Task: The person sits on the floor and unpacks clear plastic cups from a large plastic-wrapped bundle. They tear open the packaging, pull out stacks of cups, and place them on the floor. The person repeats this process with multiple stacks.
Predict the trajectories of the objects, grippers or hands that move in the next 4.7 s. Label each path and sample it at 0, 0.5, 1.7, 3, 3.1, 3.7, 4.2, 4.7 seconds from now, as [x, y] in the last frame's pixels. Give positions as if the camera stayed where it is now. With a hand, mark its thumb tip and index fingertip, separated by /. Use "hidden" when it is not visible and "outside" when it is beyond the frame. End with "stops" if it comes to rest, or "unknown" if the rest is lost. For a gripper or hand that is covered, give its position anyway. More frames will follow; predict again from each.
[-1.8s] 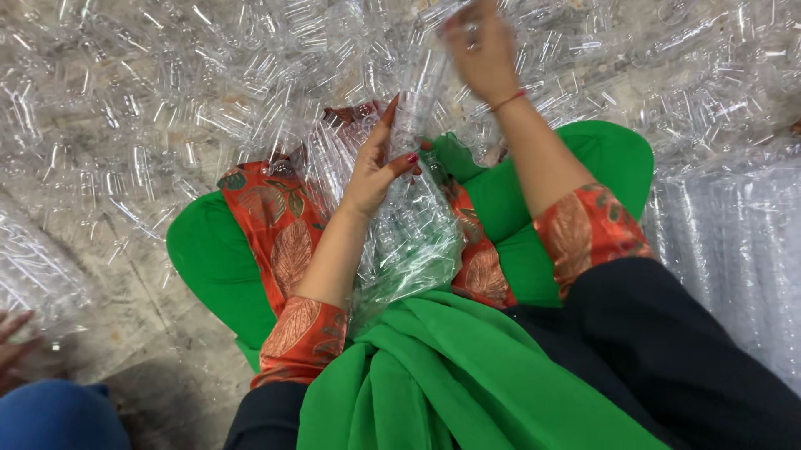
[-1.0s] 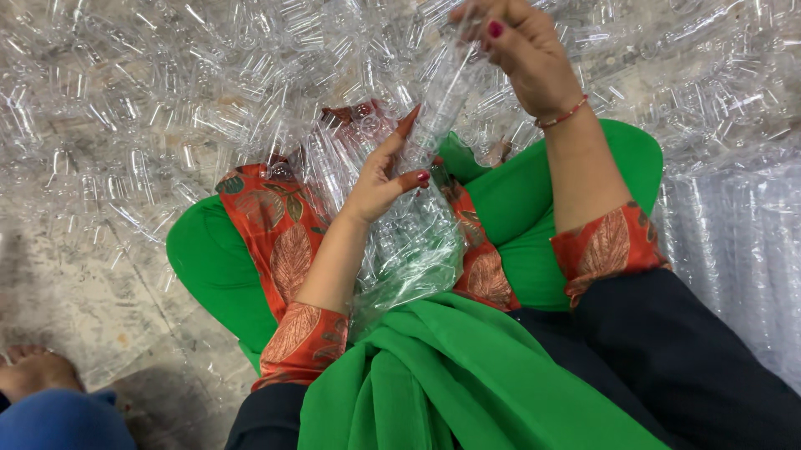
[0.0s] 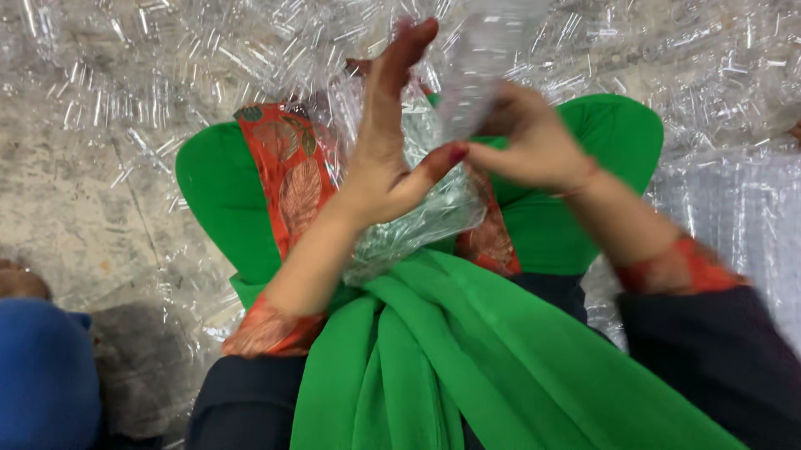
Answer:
stack of clear plastic cups: [482, 63] [506, 222] [406, 183] hidden hidden hidden hidden hidden
clear bag filled with cup stacks: [407, 181] [397, 157] [388, 148] [397, 181] [406, 175] [402, 169] [395, 157] [390, 150]
left hand: [452, 150]/[406, 62] [385, 265]/[378, 231] [424, 243]/[459, 197] [343, 292]/[357, 287] [352, 283]/[363, 281] [336, 285]/[352, 279] [338, 312]/[357, 299] [352, 309]/[365, 305]
right hand: [463, 152]/[460, 104] [558, 266]/[517, 230] [503, 245]/[496, 202] [348, 153]/[336, 112] [366, 146]/[352, 107] [359, 132]/[350, 91] [404, 131]/[378, 76] [378, 212]/[355, 128]

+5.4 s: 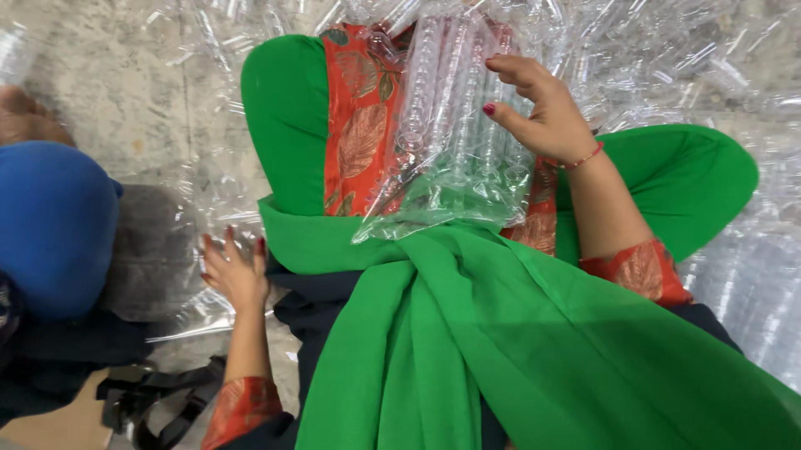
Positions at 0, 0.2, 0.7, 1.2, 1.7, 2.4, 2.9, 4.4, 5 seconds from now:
empty clear plastic bag: [200, 269] [204, 264] [143, 161] [377, 89] [377, 64] [392, 39] [434, 37] outside outside
spare clear plastic bags: [200, 275] [208, 268] [174, 173] [357, 111] [353, 89] [351, 60] [321, 44] [187, 226] [198, 238]
left hand: [264, 243]/[222, 221] [262, 203]/[215, 191] [264, 161]/[271, 138] [459, 174]/[464, 122] [480, 131]/[468, 56] [255, 74]/[234, 69] [285, 67]/[257, 45] [201, 276]/[195, 284] [430, 95]/[406, 37]
right hand: [493, 109]/[491, 64] [498, 105]/[498, 62] [504, 98]/[488, 52] [473, 77]/[479, 68] [499, 65]/[485, 70] [530, 38]/[518, 42] [563, 19]/[563, 12] [554, 25]/[547, 17] [493, 84]/[498, 77]

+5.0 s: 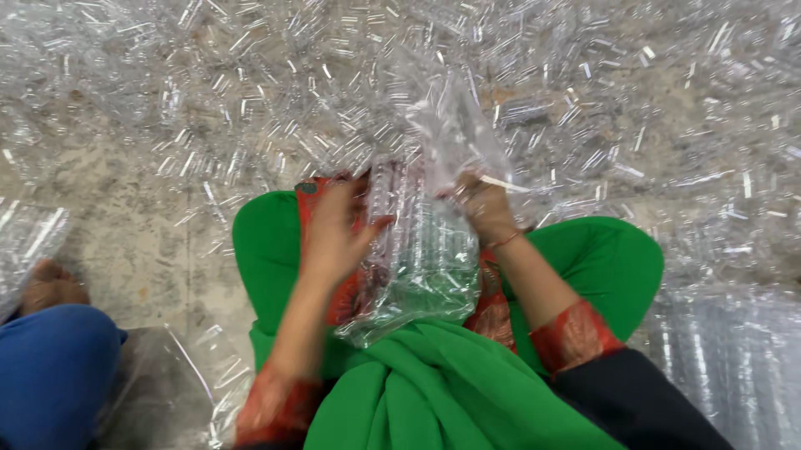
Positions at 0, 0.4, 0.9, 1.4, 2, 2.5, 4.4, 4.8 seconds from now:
empty clear plastic bag: [453, 131] [452, 151] [413, 175] [480, 192] [497, 215] [525, 274] [448, 294] [448, 294]
left hand: [389, 219]/[364, 182] [363, 176]/[358, 160] [366, 167]/[318, 121] [444, 224]/[456, 175] [547, 377]/[614, 342] [423, 207]/[389, 147] [424, 171]/[417, 150] [435, 158]/[415, 120]
right hand: [447, 200]/[450, 194] [473, 169]/[478, 162] [433, 252]/[408, 240] [462, 207]/[453, 201] [348, 187]/[391, 96] [402, 246]/[456, 144] unknown

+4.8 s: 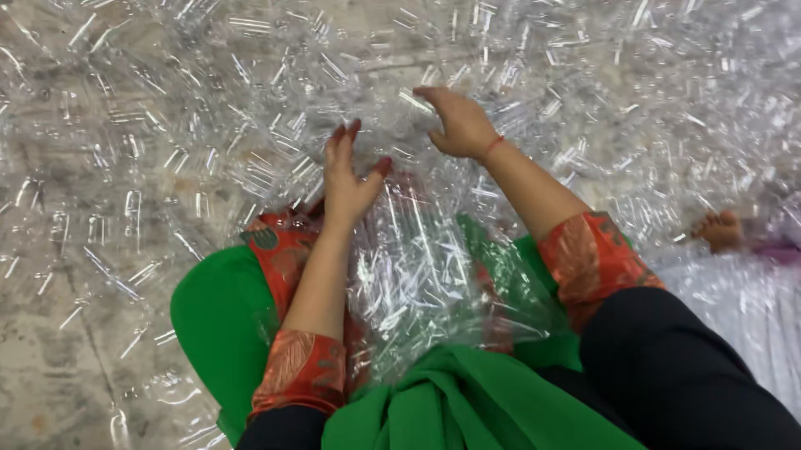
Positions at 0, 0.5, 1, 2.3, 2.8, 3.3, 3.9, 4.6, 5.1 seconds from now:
stack of clear plastic cups: hidden [447, 177] [435, 177] [432, 199] [451, 198] [455, 187] [410, 196] [398, 195] [407, 200]
left hand: [389, 161]/[359, 118] [428, 213]/[419, 166] [429, 212]/[420, 164] [416, 209]/[428, 176] [439, 241]/[438, 179] [449, 247]/[448, 191] [415, 222]/[399, 157] [402, 220]/[390, 158] [409, 228]/[409, 172]
right hand: [431, 133]/[412, 94] [466, 157]/[480, 113] [467, 143]/[467, 127] [494, 162]/[514, 125] [494, 190]/[510, 165] [499, 170]/[515, 106] [433, 196]/[434, 161] [446, 200]/[432, 194] [438, 201]/[437, 198]

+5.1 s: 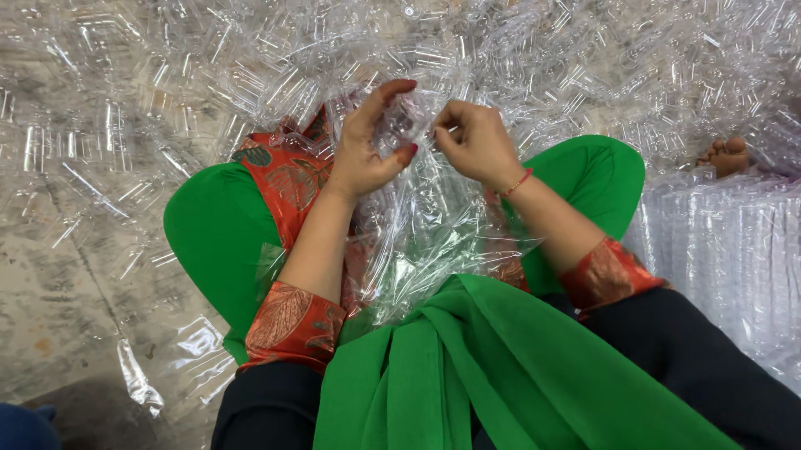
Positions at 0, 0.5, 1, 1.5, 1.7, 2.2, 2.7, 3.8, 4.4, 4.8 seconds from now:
stack of clear plastic cups: [407, 122] [403, 114] [432, 112] [433, 109] [431, 106] [419, 90] [420, 111] [400, 195] [424, 119] [449, 146]
left hand: [410, 149]/[409, 84] [383, 113]/[413, 68] [416, 117]/[428, 93] [404, 125]/[420, 98] [403, 119]/[420, 109] [388, 117]/[400, 103] [418, 136]/[404, 67] [411, 212]/[383, 159] [417, 169]/[396, 96] [435, 195]/[423, 133]
right hand: [439, 126]/[438, 124] [482, 60]/[492, 44] [471, 68]/[468, 79] [462, 91]/[468, 67] [471, 86]/[472, 68] [470, 66]/[461, 79] [450, 80]/[418, 68] [385, 54]/outside [491, 14]/[500, 25] [504, 145]/[492, 146]

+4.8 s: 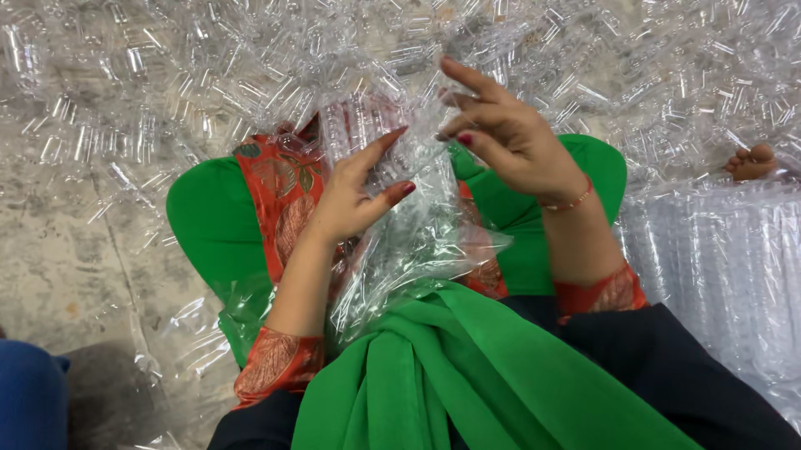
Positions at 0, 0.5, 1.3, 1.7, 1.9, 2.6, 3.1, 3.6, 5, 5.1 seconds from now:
stack of clear plastic cups: [419, 140] [407, 96] [404, 114] [412, 95] [445, 98] [438, 85] [440, 81] [443, 120] [529, 93] [531, 100]
left hand: [411, 189]/[401, 131] [408, 141]/[386, 90] [400, 152]/[378, 103] [396, 140]/[382, 89] [400, 143]/[394, 94] [402, 139]/[393, 88] [414, 144]/[383, 83] [337, 67]/[293, 6] [440, 216]/[422, 170] [440, 208]/[421, 172]
right hand: [467, 136]/[456, 137] [505, 95]/[516, 39] [529, 67]/[527, 49] [536, 70]/[542, 45] [532, 60]/[531, 43] [519, 33]/[492, 0] [401, 172]/[399, 137] [417, 231]/[395, 180] [457, 169]/[464, 127] [458, 166]/[465, 129]

